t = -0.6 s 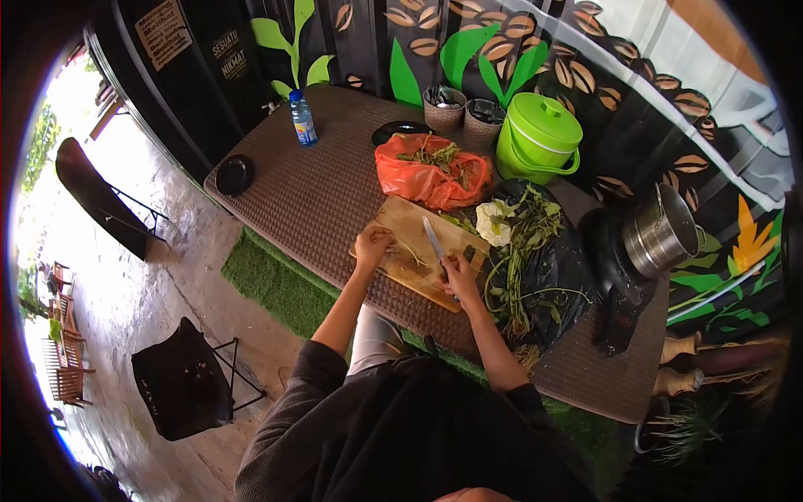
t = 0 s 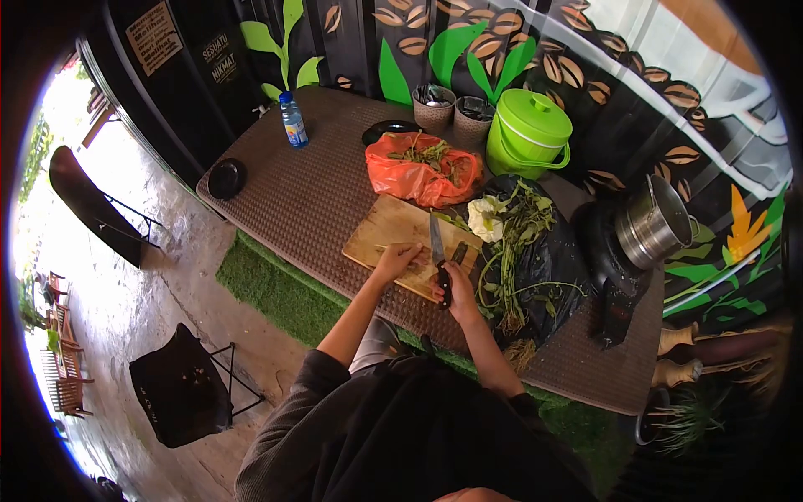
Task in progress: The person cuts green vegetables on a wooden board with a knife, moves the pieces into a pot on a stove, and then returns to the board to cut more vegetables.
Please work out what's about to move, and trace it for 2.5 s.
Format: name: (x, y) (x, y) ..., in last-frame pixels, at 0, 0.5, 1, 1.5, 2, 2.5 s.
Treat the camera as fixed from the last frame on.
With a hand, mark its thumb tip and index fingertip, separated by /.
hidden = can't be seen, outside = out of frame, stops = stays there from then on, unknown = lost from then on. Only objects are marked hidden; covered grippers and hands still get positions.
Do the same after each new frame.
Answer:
kitchen knife with black handle: (439, 255) (441, 252) (461, 188) (455, 184) (467, 219) (479, 259)
handful of cut green vegetable pieces: (415, 260) (418, 260) (433, 194) hidden hidden hidden
left hand: (422, 245)/(427, 248) (423, 243)/(430, 247) (423, 182)/(435, 186) (420, 165)/(449, 185) (430, 169)/(448, 186) (432, 252)/(433, 252)
right hand: (447, 260)/(443, 265) (449, 256)/(446, 260) (463, 194)/(463, 192) (455, 198)/(458, 194) (465, 227)/(467, 231) (478, 273)/(480, 276)

